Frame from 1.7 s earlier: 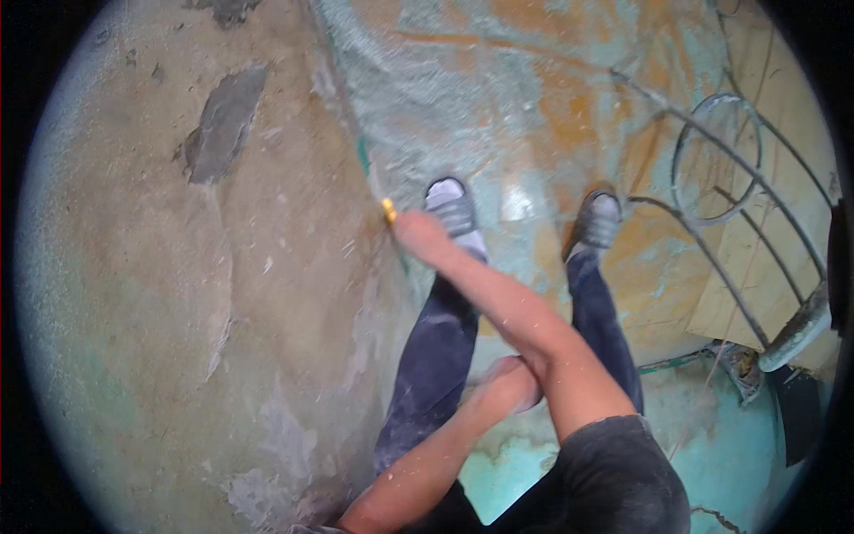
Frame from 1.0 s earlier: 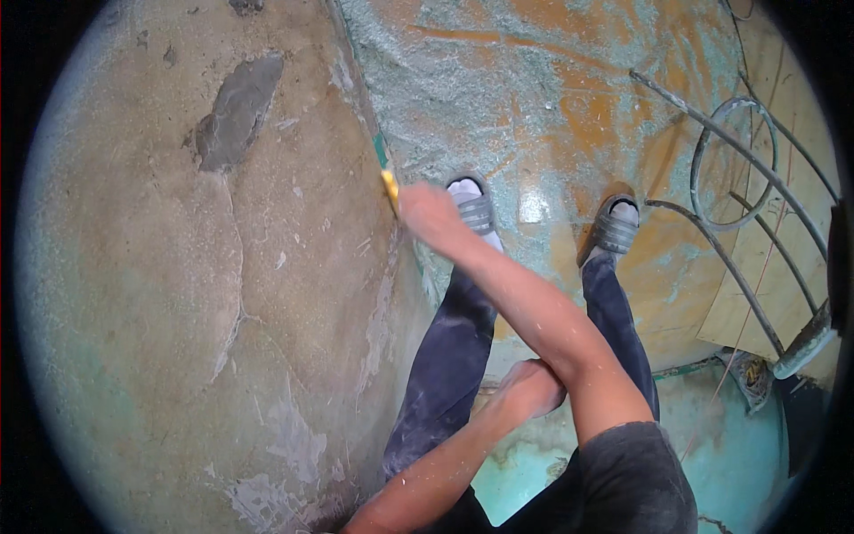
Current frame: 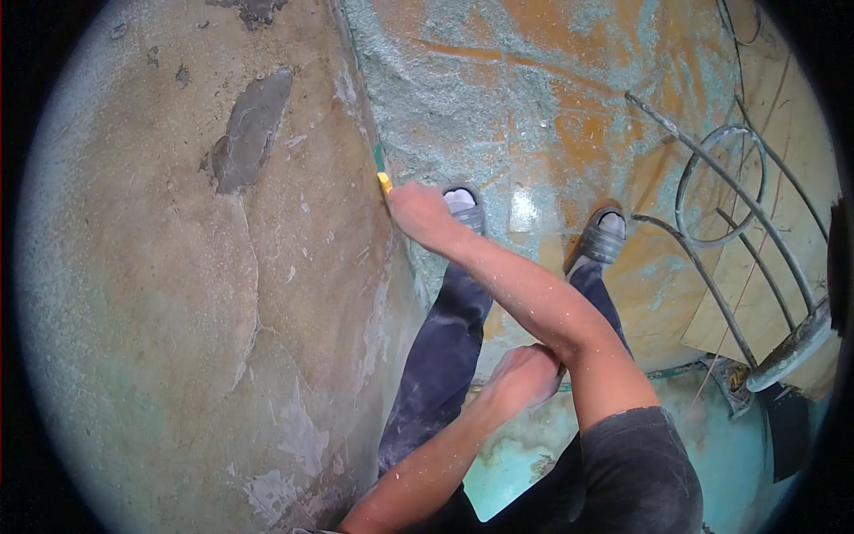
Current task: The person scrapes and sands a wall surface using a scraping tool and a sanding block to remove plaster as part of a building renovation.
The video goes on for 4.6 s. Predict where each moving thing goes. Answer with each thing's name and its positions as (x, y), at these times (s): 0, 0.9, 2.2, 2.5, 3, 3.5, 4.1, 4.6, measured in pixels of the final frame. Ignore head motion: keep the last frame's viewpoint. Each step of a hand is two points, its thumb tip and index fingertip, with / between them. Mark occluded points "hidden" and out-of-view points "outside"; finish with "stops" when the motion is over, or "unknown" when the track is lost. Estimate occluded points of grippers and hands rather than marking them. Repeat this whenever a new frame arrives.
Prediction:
yellow scraper: (386, 184) (397, 168) (388, 168) (386, 181) (386, 177) (382, 178) (412, 184) (544, 226)
left hand: (553, 373)/(548, 369) (570, 374)/(570, 366) (567, 374)/(561, 374) (566, 371)/(559, 372) (561, 372)/(558, 373) (551, 371)/(552, 370) stops
right hand: (400, 199)/(406, 202) (398, 192)/(403, 195) (397, 195)/(402, 199) (400, 197)/(405, 198) (397, 191)/(402, 193) (398, 191)/(402, 194) (426, 201)/(432, 202) (555, 246)/(548, 236)

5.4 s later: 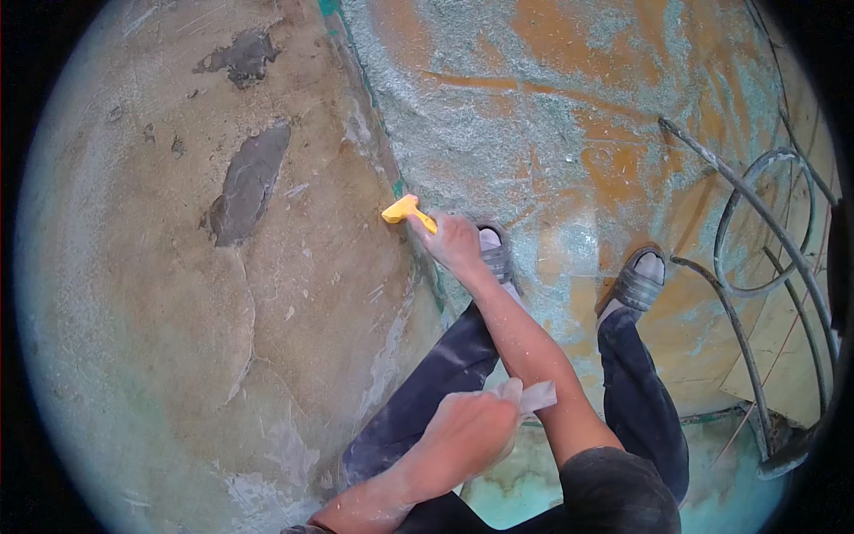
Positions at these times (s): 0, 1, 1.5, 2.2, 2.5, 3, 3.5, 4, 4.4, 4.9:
yellow scraper: (411, 212) (400, 227) (407, 230) (400, 221) (403, 217) (398, 199) (399, 184) (374, 207) (372, 164) (379, 183)
folded grey sandpaper: (534, 398) (551, 326) (580, 324) (596, 324) (614, 330) (631, 347) (614, 394) (489, 397) (506, 421) (496, 405)
left hand: (507, 416)/(499, 406) (529, 356)/(521, 329) (555, 363)/(555, 334) (557, 356)/(561, 325) (567, 359)/(571, 330) (583, 366)/(586, 342) (586, 399)/(591, 377) (505, 364)/(516, 364) (516, 383)/(527, 373) (515, 370)/(525, 359)
right hand: (413, 229)/(432, 231) (405, 225)/(426, 230) (410, 226)/(430, 230) (406, 220)/(426, 223) (403, 217)/(422, 221) (401, 204)/(427, 208) (392, 197)/(412, 203) (380, 205)/(406, 212) (371, 165)/(400, 175) (377, 188)/(408, 198)

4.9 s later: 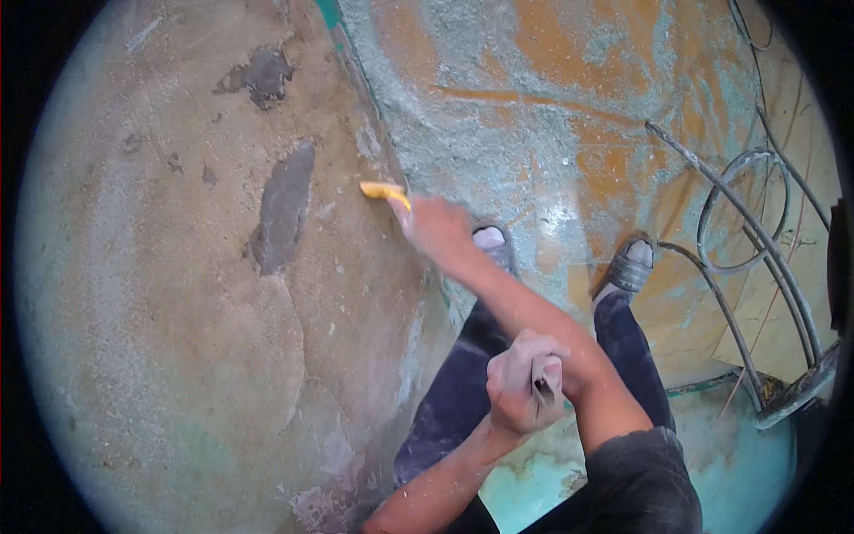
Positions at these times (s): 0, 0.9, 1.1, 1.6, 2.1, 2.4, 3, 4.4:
yellow scraper: (392, 194) (360, 214) (376, 154) (392, 275) (381, 172) (364, 184) (386, 180) (655, 487)
folded grey sandpaper: (543, 386) (485, 378) (504, 376) (522, 379) (517, 377) (519, 377) (545, 380) outside
left hand: (556, 355)/(560, 346) (503, 350)/(512, 337) (509, 354)/(519, 339) (531, 350)/(534, 338) (528, 344)/(532, 335) (535, 352)/(542, 339) (559, 355)/(563, 341) outside
right hand: (393, 200)/(420, 207) (371, 223)/(397, 222) (369, 198)/(398, 196) (395, 279)/(412, 265) (384, 206)/(390, 180) (374, 205)/(382, 181) (389, 200)/(401, 183) (654, 504)/(649, 483)

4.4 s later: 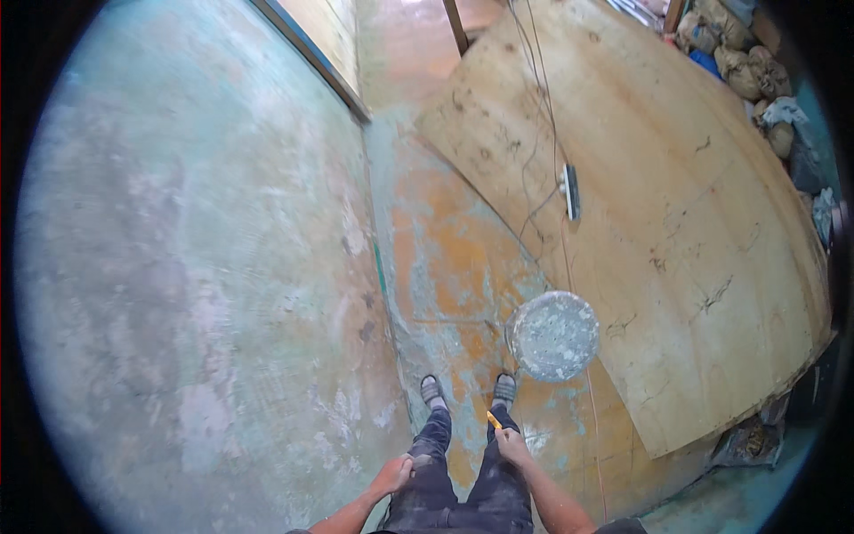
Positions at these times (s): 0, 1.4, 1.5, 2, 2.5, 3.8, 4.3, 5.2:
yellow scraper: (494, 422) (387, 188) (414, 167) (433, 131) (469, 98) (326, 148) (386, 215) (392, 280)
folded grey sandpaper: (419, 462) (319, 218) (307, 222) (340, 229) (337, 199) (588, 240) (548, 351) (549, 406)
left hand: (410, 461)/(412, 464) (306, 220)/(317, 226) (294, 222)/(306, 231) (335, 215)/(346, 232) (341, 185)/(345, 200) (589, 238)/(598, 231) (554, 354)/(563, 342) (554, 411)/(567, 399)
right hand: (496, 429)/(499, 433) (394, 192)/(418, 189) (418, 167)/(439, 170) (438, 128)/(458, 133) (470, 96)/(487, 102) (329, 144)/(337, 141) (387, 209)/(388, 201) (395, 276)/(398, 268)

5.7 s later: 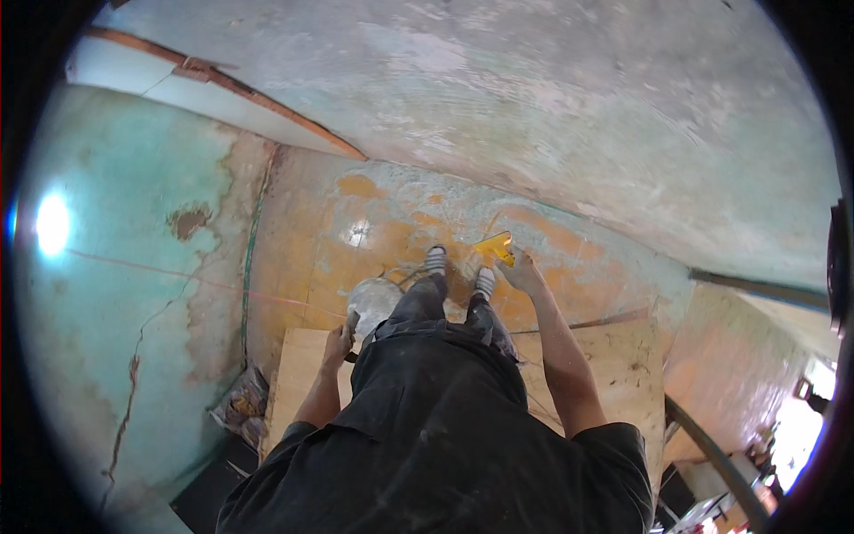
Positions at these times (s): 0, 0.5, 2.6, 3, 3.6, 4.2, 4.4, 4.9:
yellow scraper: (499, 250) (563, 278) (392, 127) (375, 120) (355, 140) (349, 124) stops
folded grey sandpaper: (352, 322) (393, 237) (382, 136) (380, 129) (395, 86) outside outside outside
left hand: (346, 324)/(354, 334) (385, 242)/(387, 249) (373, 134)/(383, 143) (367, 131)/(375, 134) (359, 121)/(359, 146) (348, 106)/(342, 132) (350, 108)/(345, 133) (351, 109)/(349, 136)
right hand: (499, 261)/(508, 252) (558, 287)/(556, 290) (382, 149)/(385, 157) (373, 135)/(390, 130) (414, 78)/(421, 83) outside outside outside

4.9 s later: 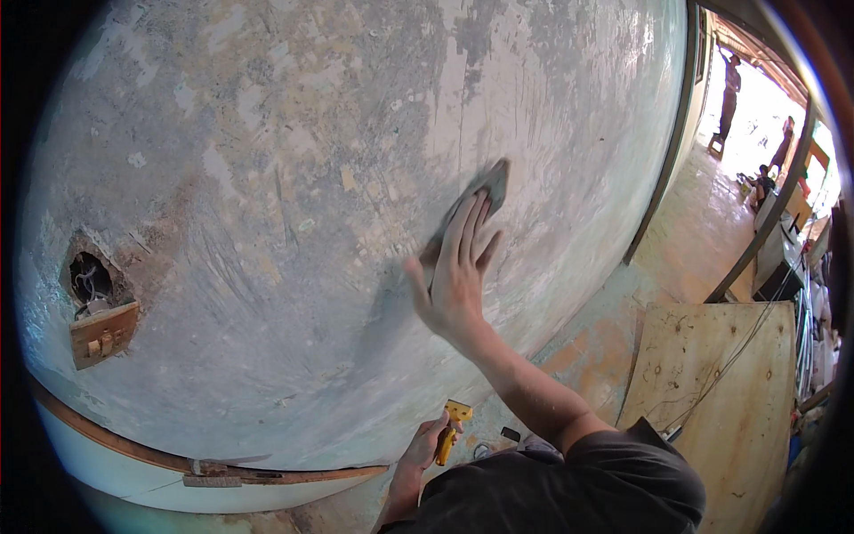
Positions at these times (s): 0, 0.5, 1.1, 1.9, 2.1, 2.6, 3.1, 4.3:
folded grey sandpaper: (478, 202) (476, 218) (457, 237) (443, 256) (446, 258) (451, 245) (449, 240) (444, 261)
left hand: (442, 413)/(458, 432) (436, 417)/(457, 433) (437, 410)/(459, 427) (437, 416)/(465, 430) (435, 415)/(465, 429) (431, 415)/(465, 430) (433, 413)/(468, 427) (427, 421)/(461, 434)
right hand: (398, 284)/(461, 226) (405, 279)/(469, 221) (399, 311)/(457, 246) (391, 335)/(433, 268) (396, 326)/(444, 259) (401, 318)/(448, 249) (399, 322)/(448, 250) (450, 293)/(445, 267)

